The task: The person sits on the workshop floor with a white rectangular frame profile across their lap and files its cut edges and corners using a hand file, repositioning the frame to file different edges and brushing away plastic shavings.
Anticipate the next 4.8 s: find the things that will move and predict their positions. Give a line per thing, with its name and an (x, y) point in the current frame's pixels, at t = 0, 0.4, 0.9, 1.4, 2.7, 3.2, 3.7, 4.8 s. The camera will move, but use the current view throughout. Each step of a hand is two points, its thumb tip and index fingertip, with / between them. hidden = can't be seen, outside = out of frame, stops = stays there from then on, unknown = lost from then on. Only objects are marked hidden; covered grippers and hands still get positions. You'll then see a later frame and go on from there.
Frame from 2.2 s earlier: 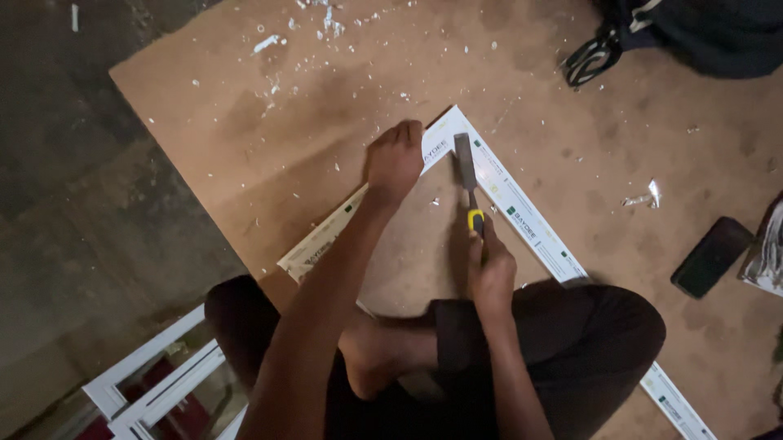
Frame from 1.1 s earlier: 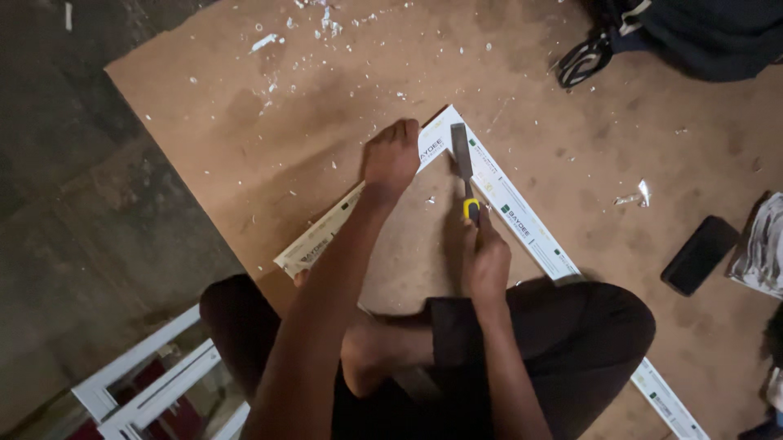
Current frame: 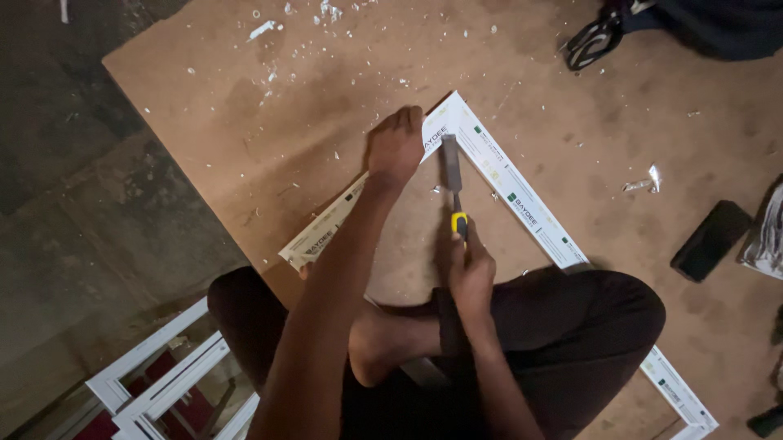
flat hand file with yellow and black handle: (456, 199) (455, 189) (451, 182) (451, 179) (451, 170) (451, 174) (450, 165) (475, 185)
right hand: (459, 233)/(469, 215) (455, 226)/(465, 209) (452, 218)/(461, 202) (452, 209)/(456, 195) (450, 205)/(456, 191) (452, 201)/(459, 187) (449, 196)/(457, 183) (479, 217)/(491, 199)

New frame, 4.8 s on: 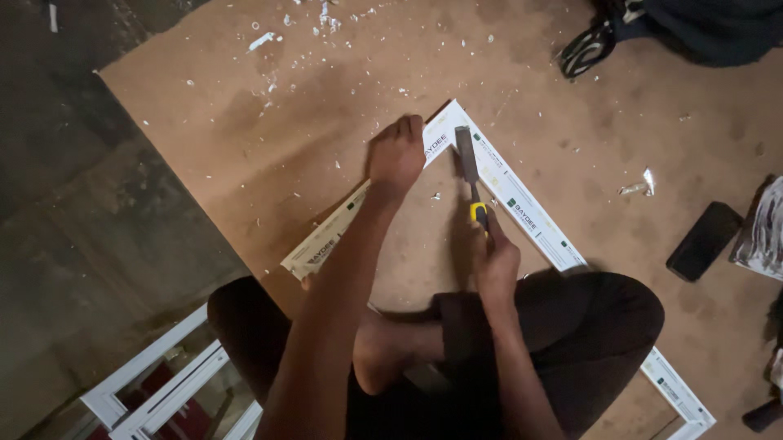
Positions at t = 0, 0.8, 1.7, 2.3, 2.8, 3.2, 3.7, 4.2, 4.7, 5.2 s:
flat hand file with yellow and black handle: (473, 191) (471, 188) (470, 188) (470, 187) (472, 177) (474, 164) (485, 171) (473, 240) (473, 221) (461, 227)
white rectangular frame with printed film: (520, 211) (520, 213) (520, 214) (520, 213) (521, 214) (519, 214) (521, 214) (522, 213) (521, 206) (514, 181)
left hand: (415, 131)/(413, 125) (414, 130)/(411, 122) (414, 131)/(413, 124) (414, 130)/(413, 124) (416, 125)/(412, 122) (413, 129)/(412, 120) (423, 123)/(413, 122) (447, 118)/(419, 118) (440, 101)/(428, 107) (430, 88)/(426, 88)
right hand: (478, 223)/(489, 204) (473, 217)/(484, 200) (474, 230)/(487, 209) (473, 217)/(485, 198) (477, 207)/(483, 189) (475, 206)/(483, 187) (490, 206)/(488, 191) (484, 277)/(485, 257) (480, 254)/(486, 237) (463, 258)/(472, 243)

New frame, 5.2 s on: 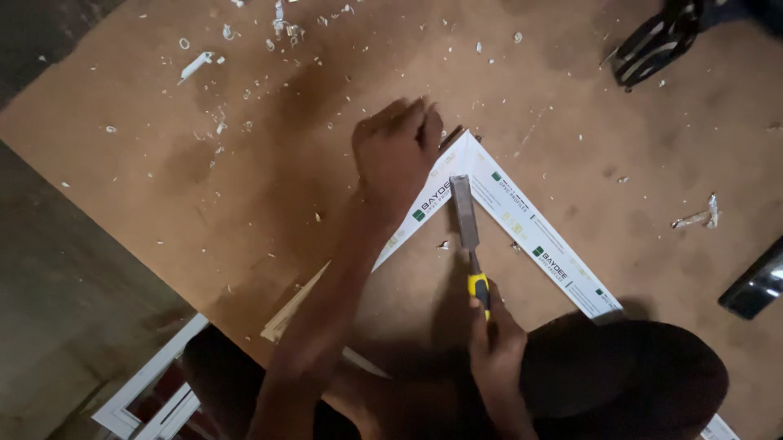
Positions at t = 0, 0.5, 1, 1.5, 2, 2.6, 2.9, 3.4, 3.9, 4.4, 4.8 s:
flat hand file with yellow and black handle: (473, 260) (464, 255) (460, 245) (553, 291) (472, 311) (380, 382) (259, 402) (258, 388) (257, 376) (244, 321) (239, 321)
white rectangular frame with printed film: (548, 262) (550, 265) (553, 271) (548, 260) (548, 260) (548, 260) (548, 260) (548, 220) (553, 222) (552, 248) (584, 254)
left hand: (433, 108)/(428, 106) (422, 99)/(417, 103) (416, 100)/(413, 108) (473, 213)/(476, 148) (407, 377)/(412, 344) (293, 329)/(313, 322) (149, 389)/(166, 379) (140, 402)/(142, 413) (282, 314)/(272, 305) (308, 268)/(284, 260) (299, 274)/(283, 260)
right hand: (475, 301)/(486, 278) (464, 292)/(475, 271) (459, 273)/(467, 252) (551, 336)/(539, 310) (485, 352)/(490, 324) (434, 410)/(437, 387) (735, 343)/(752, 328) (641, 328)/(656, 321) (634, 326)/(660, 304) (636, 350)/(647, 339) (690, 372)/(712, 363)

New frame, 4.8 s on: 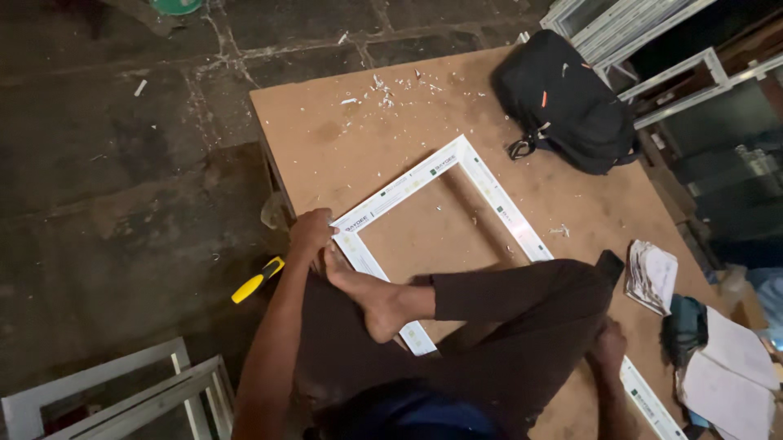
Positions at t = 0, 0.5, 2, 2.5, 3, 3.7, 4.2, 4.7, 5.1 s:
flat hand file with yellow and black handle: (280, 262) (281, 265) (465, 255) (479, 256) (447, 191) (435, 193) (530, 238) (510, 254) (507, 252)
white rectangular frame with printed film: (508, 213) (533, 221) (524, 211) (519, 206) (516, 203) (518, 207) (525, 210) (532, 222) (531, 224)
left hand: (341, 229)/(331, 221) (333, 228)/(325, 219) (406, 238)/(418, 248) (411, 236)/(427, 258) (394, 231)/(395, 236) (395, 232)/(395, 237) (409, 226)/(395, 208) (399, 224)/(380, 201) (395, 222)/(381, 199)
right hand: (579, 313)/(589, 309) (586, 338)/(589, 336) (435, 253)/(430, 236) (431, 255)/(428, 246) (413, 213)/(414, 209) (412, 217)/(414, 213) (476, 242)/(475, 239) (468, 247)/(468, 244) (466, 245)/(466, 241)

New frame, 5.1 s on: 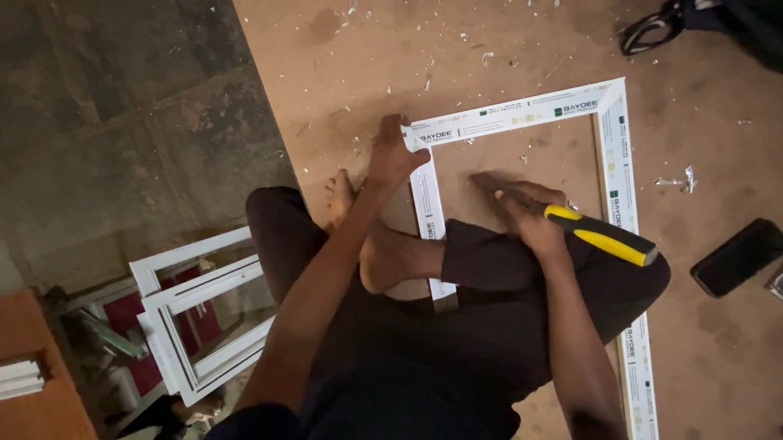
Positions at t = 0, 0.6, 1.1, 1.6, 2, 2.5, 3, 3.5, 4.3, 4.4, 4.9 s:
flat hand file with yellow and black handle: (559, 214) (557, 215) (555, 213) (554, 212) (556, 206) (559, 202) (522, 123) (502, 104) (564, 226) (566, 219) (570, 199)
white rectangular frame with printed film: (618, 174) (618, 175) (619, 174) (618, 174) (620, 176) (618, 170) (612, 162) (602, 158) (622, 169) stops
left hand: (424, 148)/(406, 118) (423, 146)/(404, 121) (420, 143)/(400, 123) (426, 145)/(402, 124) (404, 127)/(398, 120) (393, 130)/(387, 126) (405, 135)/(399, 136) (394, 128)/(392, 124) (426, 152)/(425, 146) (428, 147)/(423, 144) (425, 143)/(416, 145)
right hand: (501, 196)/(503, 189) (501, 196)/(502, 187) (499, 194)/(503, 188) (501, 193)/(503, 190) (506, 193)/(503, 188) (499, 193)/(501, 187) (460, 142)/(467, 136) (449, 134)/(460, 126) (511, 213)/(513, 211) (515, 205)/(514, 198) (509, 191)/(512, 186)

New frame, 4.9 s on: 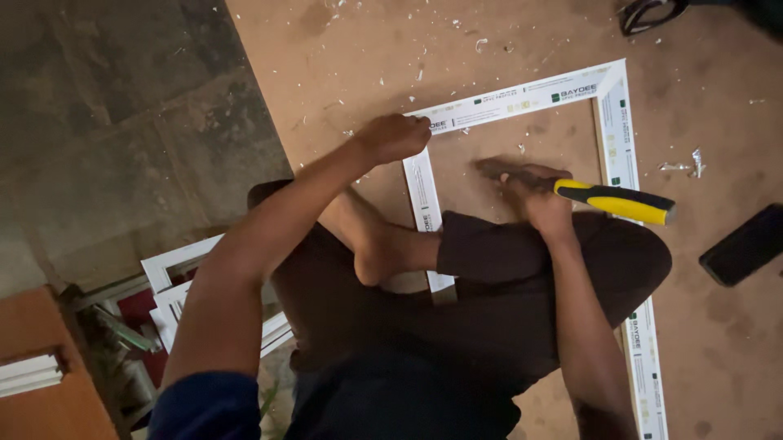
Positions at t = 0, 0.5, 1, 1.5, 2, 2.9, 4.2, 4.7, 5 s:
flat hand file with yellow and black handle: (570, 188) (575, 186) (565, 181) (564, 181) (562, 181) (566, 184) (496, 187) (487, 182) (496, 174)
left hand: (422, 135)/(413, 137) (396, 111)/(391, 110) (422, 134)/(418, 119) (427, 129)/(422, 118) (426, 128)/(418, 115) (376, 98)/(379, 88) (453, 177)/(453, 175) (443, 167)/(448, 170) (461, 203)/(462, 183)
right hand: (507, 181)/(510, 176) (512, 176)/(513, 169) (503, 178)/(504, 169) (501, 176)/(502, 171) (502, 176)/(500, 169) (503, 176)/(505, 168) (464, 170)/(454, 178) (509, 199)/(501, 167) (523, 197)/(515, 170)

